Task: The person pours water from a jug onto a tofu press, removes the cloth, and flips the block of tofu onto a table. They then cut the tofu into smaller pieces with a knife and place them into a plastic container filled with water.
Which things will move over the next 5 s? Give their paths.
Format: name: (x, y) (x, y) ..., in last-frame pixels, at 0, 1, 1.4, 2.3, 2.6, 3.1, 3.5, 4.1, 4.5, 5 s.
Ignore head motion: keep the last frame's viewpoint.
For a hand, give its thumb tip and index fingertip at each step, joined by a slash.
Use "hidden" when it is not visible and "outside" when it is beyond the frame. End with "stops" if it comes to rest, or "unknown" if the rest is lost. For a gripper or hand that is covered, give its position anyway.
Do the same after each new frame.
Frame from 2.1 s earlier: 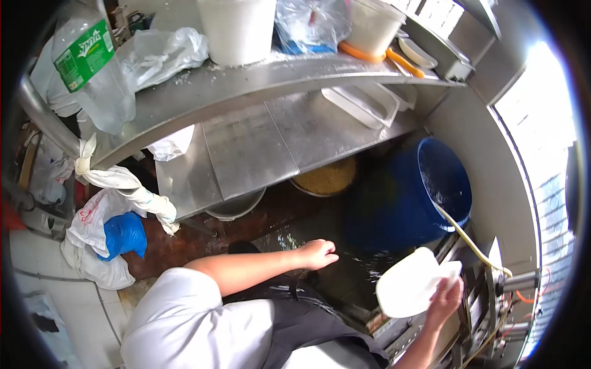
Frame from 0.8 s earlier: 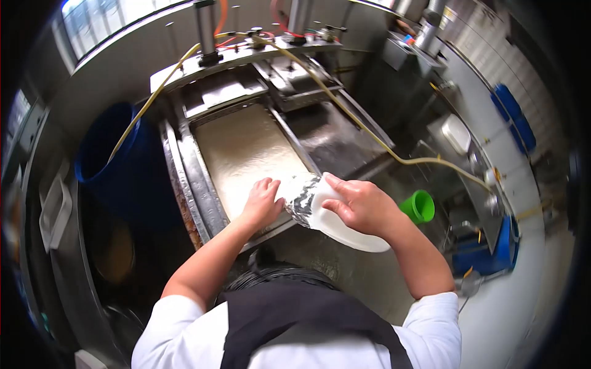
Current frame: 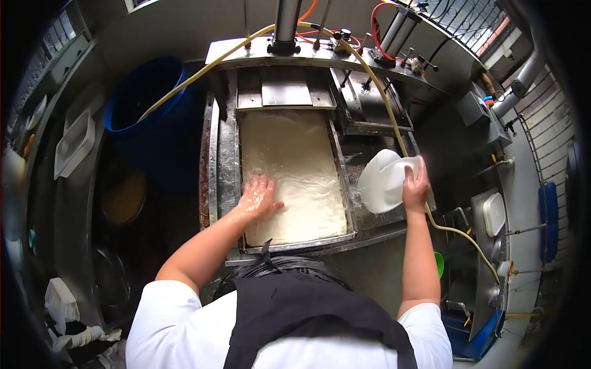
white plastic jug: (388, 181) (397, 164) stops
rectangular metal tofu mold: (292, 180) (292, 180) (290, 186) (282, 180) (282, 178) (288, 189) (299, 187) (299, 186) (294, 194) (293, 198)
white cheesecloth: (292, 180) (303, 219) (289, 186) (287, 182) (281, 178) (300, 190) (296, 185) (282, 197) (251, 205) (291, 165)
large block of tofu: (292, 178) (292, 178) (289, 184) (281, 179) (282, 178) (283, 187) (299, 187) (297, 186) (291, 194) (293, 199)
left hand: (279, 200)/(272, 179) (261, 253)/(255, 245) (246, 210)/(234, 210) (245, 210)/(236, 211) (245, 209)/(237, 210) (244, 210)/(234, 210) (287, 219)/(281, 202) (265, 232)/(252, 234) (195, 250)/(188, 257) (282, 153)/(274, 148)
right hand: (406, 164)/(418, 155) (351, 217)/(351, 207) (346, 207)/(350, 187) (299, 117)/(297, 115) (282, 247)/(276, 238) (348, 237)/(355, 231) (352, 209)/(356, 194) (347, 210)/(348, 195) (351, 225)/(352, 206) (311, 152)/(315, 147)

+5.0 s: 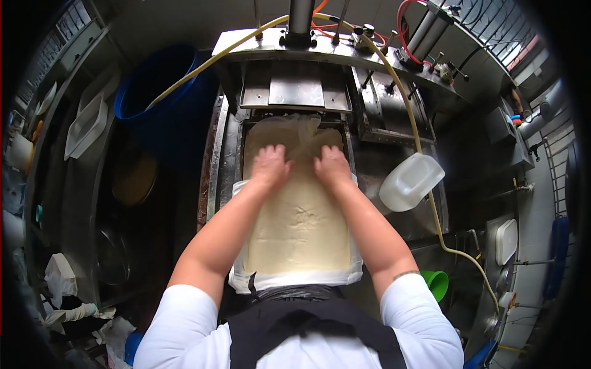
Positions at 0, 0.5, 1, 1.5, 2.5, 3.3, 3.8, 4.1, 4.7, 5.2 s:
white cheesecloth: (295, 171) (289, 200) (297, 197) (297, 200) (294, 207) (294, 214) (293, 205) stops
large block of tofu: (297, 205) (297, 205) (297, 205) (296, 198) (298, 207) (298, 207) (293, 198) (288, 197) (286, 198) (295, 200)
left hand: (286, 157)/(278, 151) (216, 112)/(211, 111) (237, 102)/(235, 108) (242, 145)/(242, 151) (223, 208)/(214, 211) (263, 290)/(258, 284) (245, 199)/(229, 188) (245, 200)/(231, 191) (246, 201)/(233, 192) (247, 211)/(233, 203)
right hand: (319, 158)/(324, 153) (344, 124)/(350, 113) (359, 105)/(357, 106) (347, 167)/(347, 161) (377, 197)/(381, 198) (345, 273)/(344, 267) (319, 159)/(324, 146) (258, 131)/(261, 129) (261, 137)/(262, 136) (345, 190)/(350, 179)

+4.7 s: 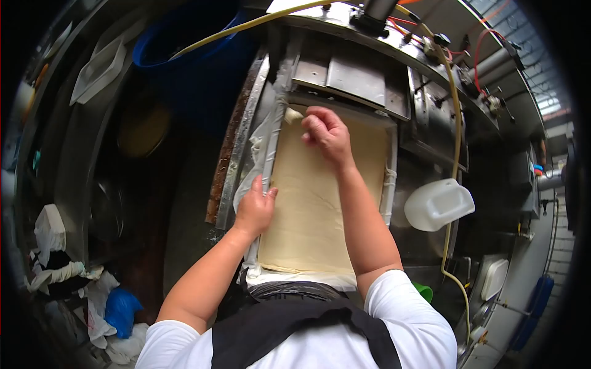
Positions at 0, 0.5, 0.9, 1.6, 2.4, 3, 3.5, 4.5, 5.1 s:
white cheesecloth: (316, 196) (317, 194) (315, 200) (312, 199) (314, 240) (213, 289) (158, 218) stops
large block of tofu: (319, 194) (328, 198) (330, 204) (327, 203) (317, 206) stops
flat steel tray: hidden hidden hidden hidden hidden hidden (60, 198) (82, 195) (111, 228)
left hand: (275, 189)/(260, 175) (273, 200)/(257, 186) (258, 254)/(248, 246) (257, 251)/(242, 243) (234, 280)/(237, 272) (156, 324)/(157, 322) (127, 275)/(127, 279) (85, 220)/(79, 205) (83, 238)/(89, 234)
right hand: (310, 122)/(309, 120) (379, 198)/(384, 186) (382, 228)/(395, 211) (388, 112)/(387, 111) (365, 302)/(365, 293) (257, 292)/(259, 276) (176, 226)/(180, 212) (166, 256)/(173, 243) (181, 276)/(197, 261)

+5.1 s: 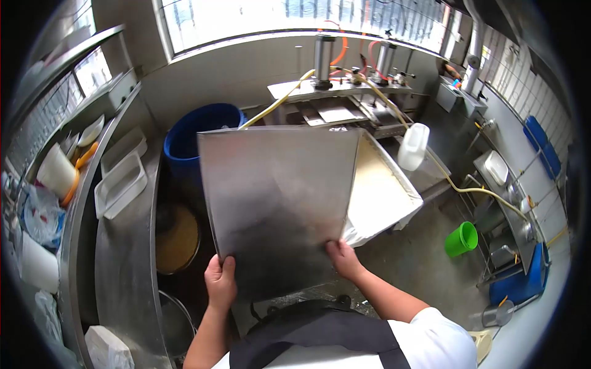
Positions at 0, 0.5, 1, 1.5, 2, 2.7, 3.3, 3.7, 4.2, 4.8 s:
rectangular metal tofu mold: (379, 189) (379, 189) (385, 173) (369, 169) (381, 185) (357, 225) (193, 299) (154, 285) (138, 253) (136, 244)
white cheesecloth: (383, 208) (383, 208) (386, 175) (369, 167) (385, 180) (364, 223) (190, 300) (149, 283) (131, 247) (130, 237)
flat steel tray: (277, 208) (400, 217) (372, 177) (363, 178) (371, 194) (344, 229) (199, 297) (161, 287) (143, 259) (141, 250)
white rectangular plastic container: (120, 185) (120, 185) (120, 185) (120, 185) (120, 185) (120, 185) (120, 185) (120, 185) (133, 181) (134, 133)
left hand: (229, 255)/(233, 252) (362, 241)/(360, 241) (346, 213)/(338, 214) (331, 173)/(313, 170) (340, 185)/(330, 190) (307, 255)/(302, 265) (191, 332)/(192, 337) (160, 324)/(161, 330) (164, 304)/(162, 311) (154, 295)/(153, 301)
right hand: (327, 244)/(329, 232) (426, 227)/(423, 229) (403, 174)/(404, 168) (386, 166)/(391, 162) (403, 204)/(405, 202) (377, 223)/(379, 218) (222, 257)/(222, 250) (178, 252)/(177, 247) (142, 174)/(150, 170) (119, 142)/(123, 145)

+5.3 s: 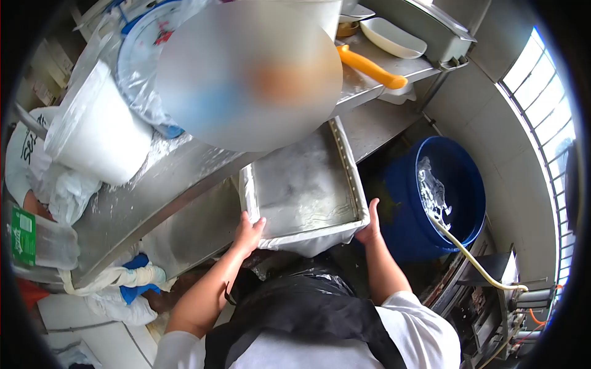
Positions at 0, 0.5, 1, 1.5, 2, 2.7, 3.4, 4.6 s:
rectangular metal tofu mold: (303, 189) (306, 190) (278, 183) (233, 214) (253, 213) (325, 188) (329, 196) outside
white cheesecloth: (303, 198) (300, 198) (275, 192) (231, 219) (243, 221) (313, 195) (326, 200) outside
large block of tofu: hidden hidden hidden hidden (207, 253) (220, 242) stops
flat steel tray: (301, 184) (305, 188) (247, 200) (210, 234) (194, 260) (221, 248) hidden hidden
left hand: (262, 216)/(247, 211) (275, 239)/(261, 232) (206, 182)/(240, 171) (197, 236)/(220, 228) (182, 262)/(198, 266) (190, 247)/(182, 244) (260, 164)/(271, 165) outside
right hand: (380, 195)/(351, 195) (356, 210)/(363, 198) (255, 214)/(252, 181) (243, 252)/(218, 243) (247, 251)/(263, 211) (389, 182)/(378, 178) (372, 207)/(373, 199) outside

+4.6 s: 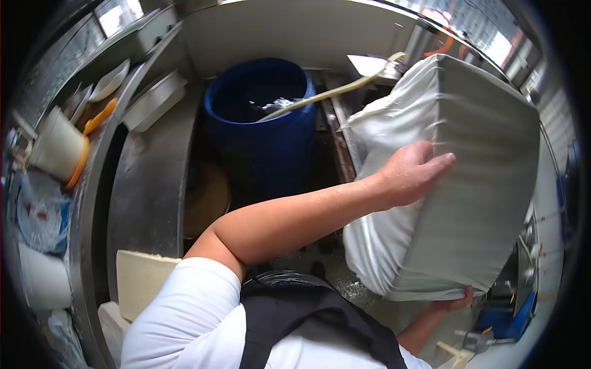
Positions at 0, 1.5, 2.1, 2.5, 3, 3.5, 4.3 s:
rectangular metal tofu mold: (452, 180) (417, 181) hidden hidden hidden hidden hidden
white cheesecloth: (441, 180) (417, 186) hidden hidden hidden hidden hidden
large block of tofu: (146, 280) (146, 280) (157, 312) (162, 310) (157, 284) stops
flat steel tray: hidden (168, 297) (168, 301) (173, 302) (165, 281) stops
orange-handled knife: (97, 120) (97, 120) (89, 115) (155, 116) (177, 223) (133, 278) (144, 282)
left hand: (446, 155)/(434, 160) (215, 330)/(226, 329) (201, 345)/(206, 341) (207, 342)/(208, 338) (207, 315)/(210, 310) (192, 313)/(168, 317) unknown
right hand: (469, 284)/(469, 267) (253, 165)/(254, 159) (88, 127)/(89, 123) (184, 128)/(175, 111) (187, 228)/(192, 223) (131, 279)/(119, 277) (145, 280)/(135, 282)

